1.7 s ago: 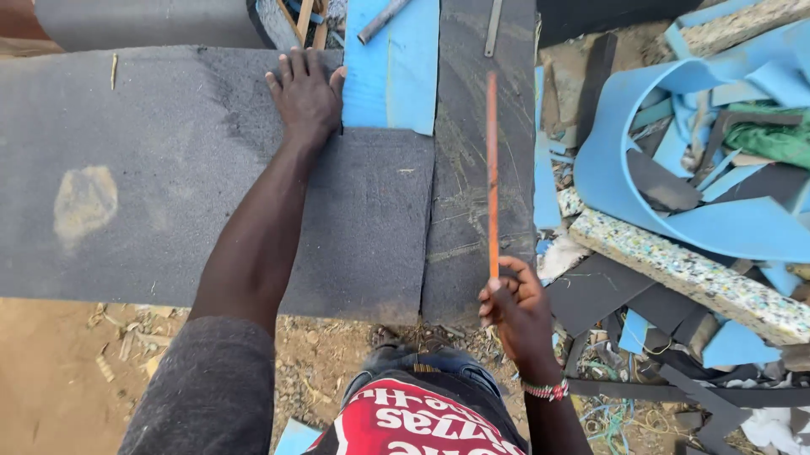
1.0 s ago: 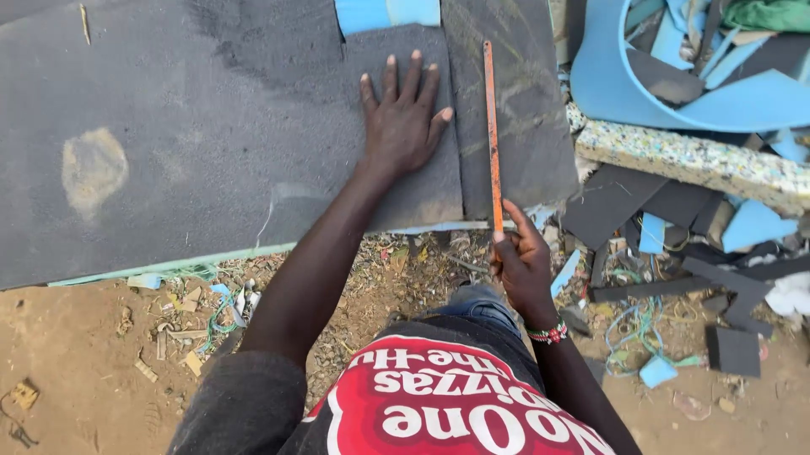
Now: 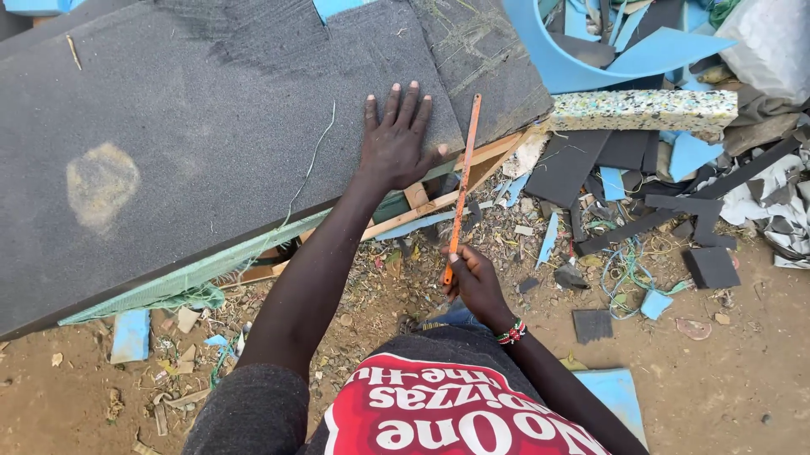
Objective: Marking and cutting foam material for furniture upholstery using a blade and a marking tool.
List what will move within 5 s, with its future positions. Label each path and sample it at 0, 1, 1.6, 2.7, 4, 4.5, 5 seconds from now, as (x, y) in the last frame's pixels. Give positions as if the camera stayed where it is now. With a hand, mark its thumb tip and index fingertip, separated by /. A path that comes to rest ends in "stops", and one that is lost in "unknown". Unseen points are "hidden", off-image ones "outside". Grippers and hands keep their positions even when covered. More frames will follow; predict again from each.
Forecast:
orange hacksaw blade: (463, 187) (439, 195) (491, 248) (434, 52) (427, 51) (430, 57) (435, 72)
left hand: (446, 146)/(429, 96) (446, 142)/(430, 99) (445, 143)/(427, 95) (414, 60)/(373, 34) stops
right hand: (452, 256)/(439, 252) (416, 257)/(413, 271) (506, 319)/(505, 331) (466, 116)/(459, 93) (450, 116)/(440, 102) (461, 128)/(457, 107) (460, 129)/(458, 106)

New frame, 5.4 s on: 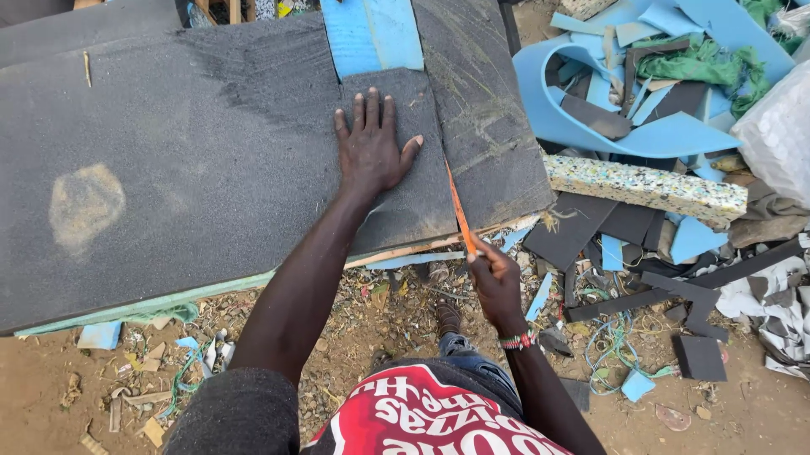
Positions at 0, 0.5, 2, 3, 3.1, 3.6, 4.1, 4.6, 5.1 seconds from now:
orange hacksaw blade: (453, 190) (460, 237) (491, 220) (446, 172) (439, 155) (441, 157) (456, 210) (454, 186) (447, 169)
left hand: (422, 136)/(390, 101) (420, 136)/(388, 94) (432, 138)/(415, 114) (427, 137)/(423, 135) (428, 136)/(422, 133) (426, 134)/(422, 132) (419, 93)/(429, 84) (419, 96)/(426, 93) (415, 90)/(425, 95)
right hand: (471, 260)/(473, 235) (463, 265)/(466, 240) (509, 314)/(511, 287) (470, 243)/(469, 220) (466, 220)/(463, 200) (460, 214)/(458, 191) (475, 249)/(470, 224) (468, 224)/(465, 205) (458, 192)/(453, 176)

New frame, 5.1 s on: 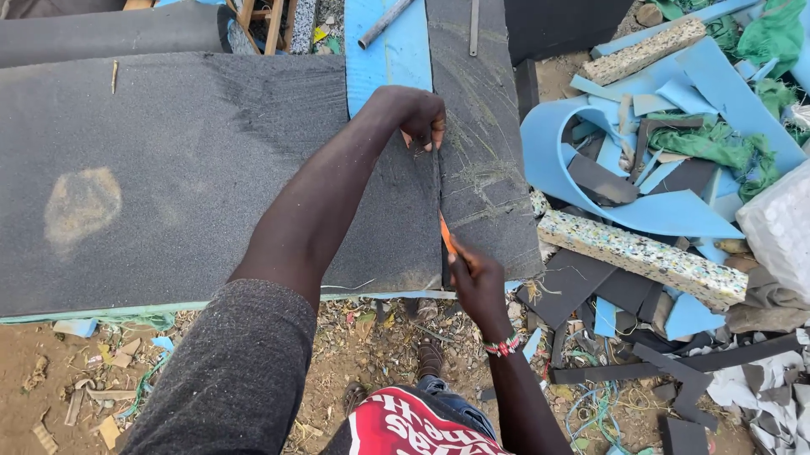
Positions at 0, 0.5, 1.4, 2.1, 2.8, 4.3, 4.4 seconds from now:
orange hacksaw blade: (444, 230) (446, 248) (441, 299) (423, 293) (411, 304) (354, 305) (350, 306)
left hand: (425, 146)/(434, 152) (426, 143)/(435, 148) (442, 221)/(427, 211) (438, 216)/(433, 202) (439, 224)/(428, 215) (443, 222)/(447, 204) (442, 223)/(446, 205)
right hand: (451, 255)/(449, 237) (453, 271)/(451, 246) (451, 348)/(451, 317) (421, 308)/(431, 282) (404, 325)/(418, 304) (336, 314)/(371, 305) (323, 323)/(359, 315)

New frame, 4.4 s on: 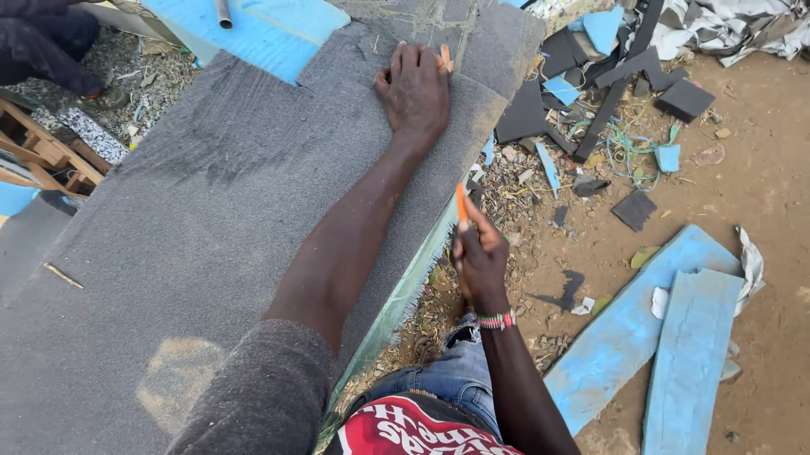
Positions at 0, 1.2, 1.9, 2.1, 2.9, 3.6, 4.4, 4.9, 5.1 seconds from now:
orange hacksaw blade: (461, 200) (462, 185) (618, 218) (587, 181) (416, 79) (441, 116) (422, 99) (429, 108) (419, 95)
dark grey foam sheet flap: (405, 101) (405, 101) (419, 93) (411, 88) (395, 109) (391, 111) (385, 120) (386, 119) (391, 113)
left hand: (445, 70)/(432, 56) (435, 156)/(380, 113) (508, 104)/(494, 86) (454, 88)/(436, 103) (415, 81)/(409, 64) (412, 84)/(401, 66) (398, 92)/(385, 72) (393, 103)/(377, 39) (416, 53)/(386, 75)
right hand: (461, 228)/(471, 201) (463, 191)/(463, 169) (668, 308)/(657, 279) (643, 259)/(633, 233) (470, 138)/(456, 124) (496, 167)/(479, 148) (482, 153)/(466, 138) (483, 155)/(465, 138) (476, 141)/(455, 123)

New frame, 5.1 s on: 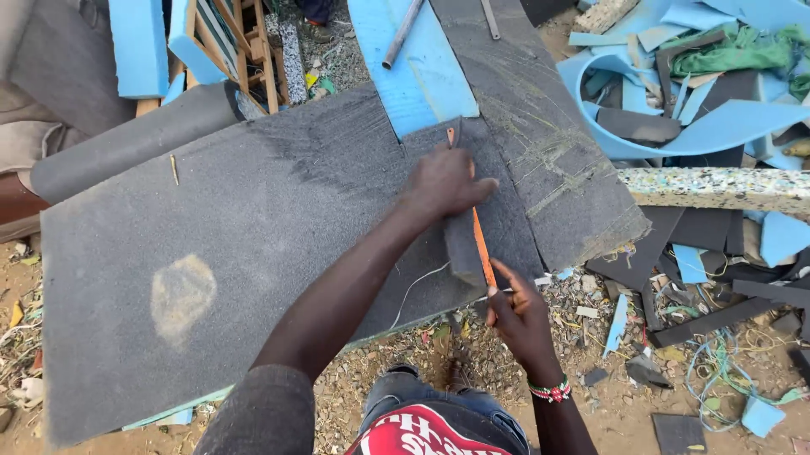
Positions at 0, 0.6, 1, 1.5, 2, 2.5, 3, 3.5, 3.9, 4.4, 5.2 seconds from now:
orange hacksaw blade: (475, 217) (503, 217) (473, 184) (461, 174) (462, 186) (471, 214) (471, 225) (468, 208) (465, 207) (460, 199) (482, 273)
dark grey foam sheet flap: (456, 209) (445, 215) (443, 213) (443, 216) (443, 213) (445, 217) (443, 223) (440, 220) stops
left hand: (499, 183)/(469, 180) (449, 184)/(444, 152) (449, 180)/(442, 151) (447, 186)/(442, 157) (446, 186)/(441, 156) (447, 188)/(440, 158) (446, 187)/(438, 157) (441, 183)/(432, 153) stops
right hand: (489, 289)/(492, 258) (513, 301)/(516, 269) (494, 262)/(489, 238) (482, 244)/(477, 222) (481, 266)/(476, 242) (497, 299)/(492, 271) (496, 315)/(494, 281) (490, 293)/(490, 265) (485, 295)/(484, 270) (479, 283)/(477, 259) (511, 367)/(511, 339)

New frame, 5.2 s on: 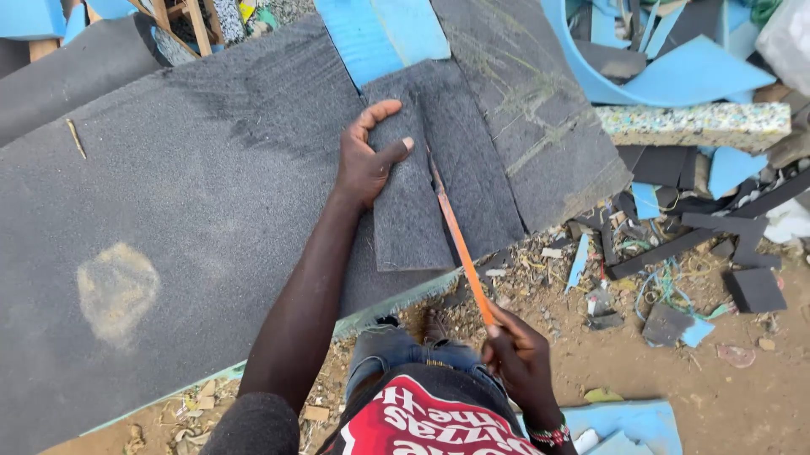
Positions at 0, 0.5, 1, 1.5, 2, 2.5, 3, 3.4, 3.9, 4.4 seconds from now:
orange hacksaw blade: (458, 235) (485, 189) (457, 117) (465, 119) (453, 110) (446, 100) (441, 101) (448, 129) (441, 120) (469, 181)
left hand: (408, 142)/(399, 106) (394, 169)/(424, 124) (423, 98)/(411, 95) (418, 88)/(409, 91) (414, 86)/(412, 87) (411, 81)/(411, 83) (396, 85)/(400, 77) (391, 92)/(396, 80) (384, 90)/(397, 76) (388, 91)/(402, 75)
right hand: (491, 330)/(489, 301) (509, 294)/(515, 258) (490, 205)/(480, 172) (506, 198)/(495, 173) (492, 196)/(485, 170) (479, 186)/(472, 163) (473, 180)/(465, 153) (478, 210)/(473, 183) (472, 198)/(467, 171) (531, 263)/(517, 244)

